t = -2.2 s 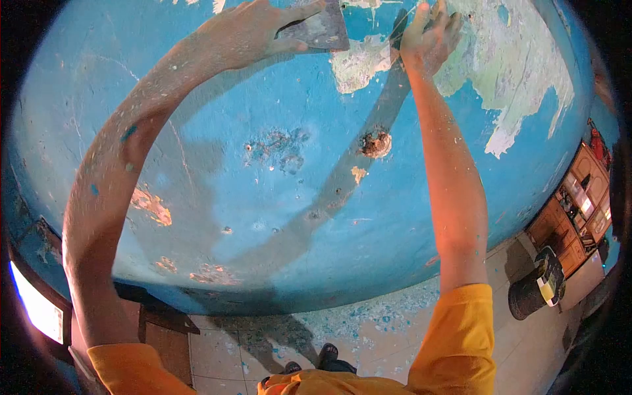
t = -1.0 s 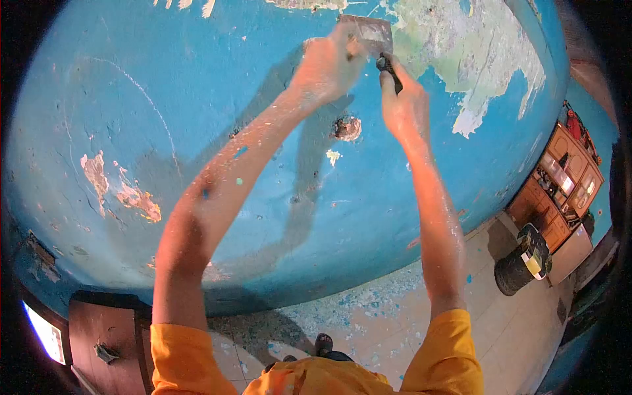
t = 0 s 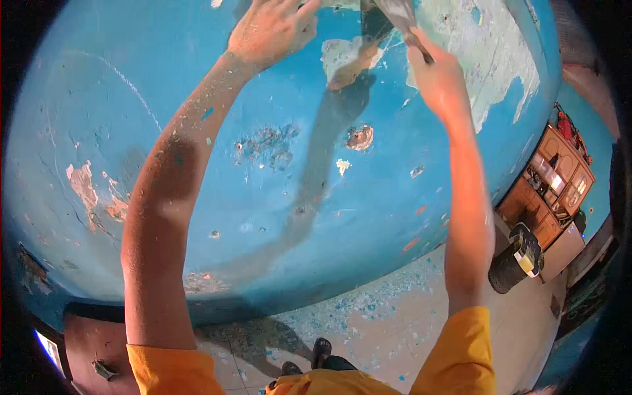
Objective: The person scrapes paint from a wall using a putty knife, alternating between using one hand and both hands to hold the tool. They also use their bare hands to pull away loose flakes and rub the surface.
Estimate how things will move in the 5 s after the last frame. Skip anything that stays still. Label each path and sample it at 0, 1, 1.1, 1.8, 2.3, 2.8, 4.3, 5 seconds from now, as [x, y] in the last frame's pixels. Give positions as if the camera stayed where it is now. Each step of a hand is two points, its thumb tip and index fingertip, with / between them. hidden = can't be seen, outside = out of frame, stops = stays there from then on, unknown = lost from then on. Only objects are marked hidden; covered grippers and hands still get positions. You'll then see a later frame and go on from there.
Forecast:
metal putty knife with black handle: [406, 24] [408, 17] [382, 56] [352, 112] [359, 66] [348, 94] [351, 94] [359, 70]
left hand: [312, 17]/outside [317, 13]/outside [321, 15]/outside [310, 18]/outside [308, 16]/outside [313, 25]/[336, 0] [353, 71]/[366, 89] [371, 47]/[382, 66]
right hand: [412, 41]/[414, 28] [409, 33]/[411, 15] [384, 84]/[389, 63] [352, 142]/[369, 107] [355, 106]/[366, 75] [348, 128]/[357, 97] [361, 126]/[353, 111] [369, 107]/[356, 102]

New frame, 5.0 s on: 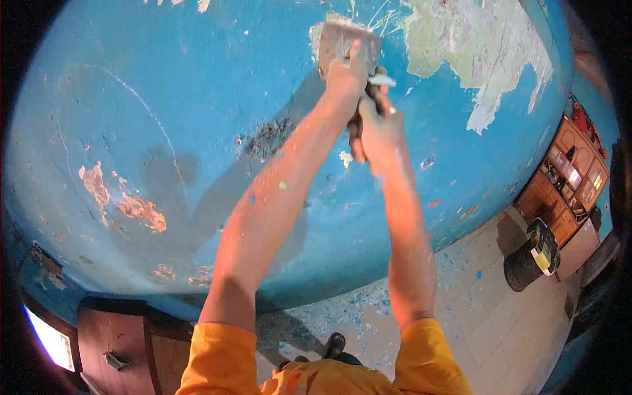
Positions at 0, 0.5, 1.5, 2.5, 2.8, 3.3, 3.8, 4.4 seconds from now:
metal putty knife with black handle: [352, 59] [353, 75] [363, 44] [358, 51] [362, 41] [359, 56] [340, 72] [438, 77]
left hand: [362, 35]/[378, 54] [361, 55]/[378, 78] [370, 25]/[364, 31] [367, 38]/[377, 52] [364, 23]/[365, 28] [366, 42]/[362, 53] [350, 64]/[352, 87] [422, 73]/[406, 80]
right hand: [362, 96]/[350, 92] [367, 106]/[352, 100] [373, 72]/[370, 55] [368, 80]/[367, 57] [371, 63]/[364, 46] [371, 76]/[370, 51] [392, 130]/[400, 102] [440, 105]/[444, 82]

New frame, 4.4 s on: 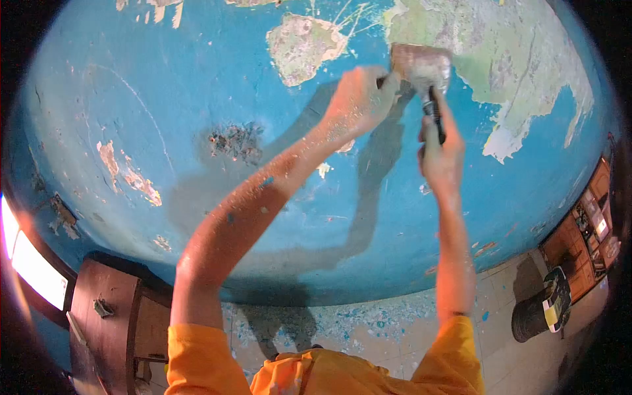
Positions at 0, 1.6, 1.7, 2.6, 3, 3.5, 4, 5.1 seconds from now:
metal putty knife with black handle: [426, 81] [438, 50] [437, 49] [430, 45] outside outside outside [293, 12]
left hand: [399, 76]/[386, 85] outside unknown
right hand: [425, 116]/[436, 88] [446, 73]/[443, 43] unknown

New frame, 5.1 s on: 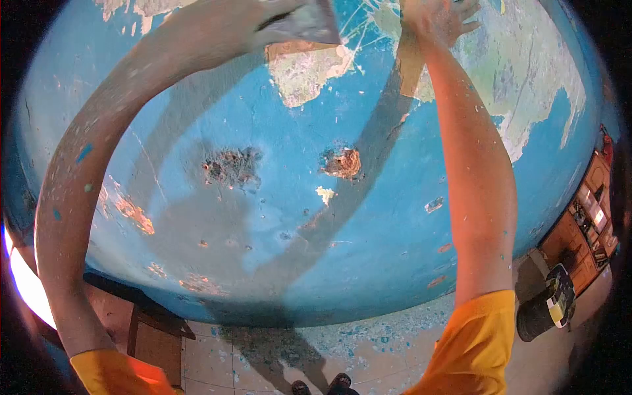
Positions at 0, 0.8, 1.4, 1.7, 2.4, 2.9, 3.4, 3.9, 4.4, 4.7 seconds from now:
metal putty knife with black handle: [296, 22] [290, 63] [353, 34] [384, 9] [397, 44] [411, 86] [423, 43] [434, 93] [440, 51] [461, 73]
left hand: [269, 36]/[268, 11] [300, 78]/[311, 38] [340, 49]/[358, 10] [347, 25]/outside [392, 69]/[388, 28] [421, 99]/[401, 56] [433, 76]/[410, 32] [445, 103]/[427, 61] [455, 69]/[426, 25] [470, 72]/[433, 35]
right hand: outside outside outside outside outside [463, 1]/outside [469, 8]/outside [479, 8]/outside [483, 94]/[481, 77] [487, 106]/[470, 86]

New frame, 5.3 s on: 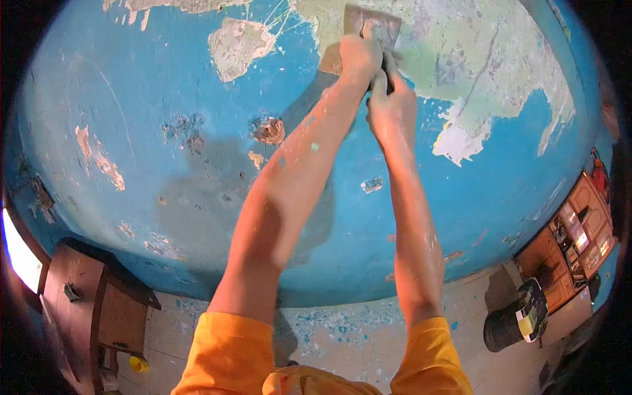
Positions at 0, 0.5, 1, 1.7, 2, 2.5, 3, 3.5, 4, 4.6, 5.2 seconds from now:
metal putty knife with black handle: [375, 41] [377, 47] [375, 40] [394, 37] [394, 51] [385, 40] [391, 50] [384, 40] [386, 39] [389, 47] [382, 49]
left hand: [370, 16]/[362, 33] [369, 22]/[381, 39] [368, 14]/[369, 36] [386, 16]/[390, 31] [386, 19]/[405, 45] [383, 9]/[374, 33] [385, 20]/[380, 39] [379, 12]/[377, 40] [384, 14]/[376, 40] [382, 13]/[375, 35] [373, 14]/[369, 39]
right hand: [381, 64]/[385, 48] [389, 70]/[387, 54] [385, 65]/[387, 46] [403, 60]/[404, 37] [394, 70]/[399, 50] [379, 65]/[384, 43] [384, 70]/[391, 47] [377, 68]/[385, 44] [381, 67]/[383, 50] [384, 64]/[387, 50] [375, 66]/[383, 48]

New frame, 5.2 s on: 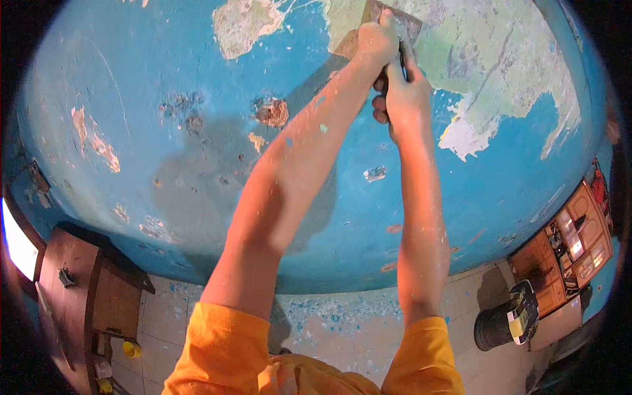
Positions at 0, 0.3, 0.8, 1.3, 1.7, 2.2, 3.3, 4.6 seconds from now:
metal putty knife with black handle: [396, 35] [395, 39] [397, 9] [412, 16] [272, 3] outside outside outside
left hand: outside/[382, 24] [390, 0]/[383, 28] outside/[381, 11] [408, 12]/[407, 39] [264, 5]/outside [212, 15]/outside outside outside
right hand: [390, 50]/[398, 33] [392, 49]/[398, 35] [392, 33]/[391, 20] [409, 39]/[412, 15] outside outside outside outside

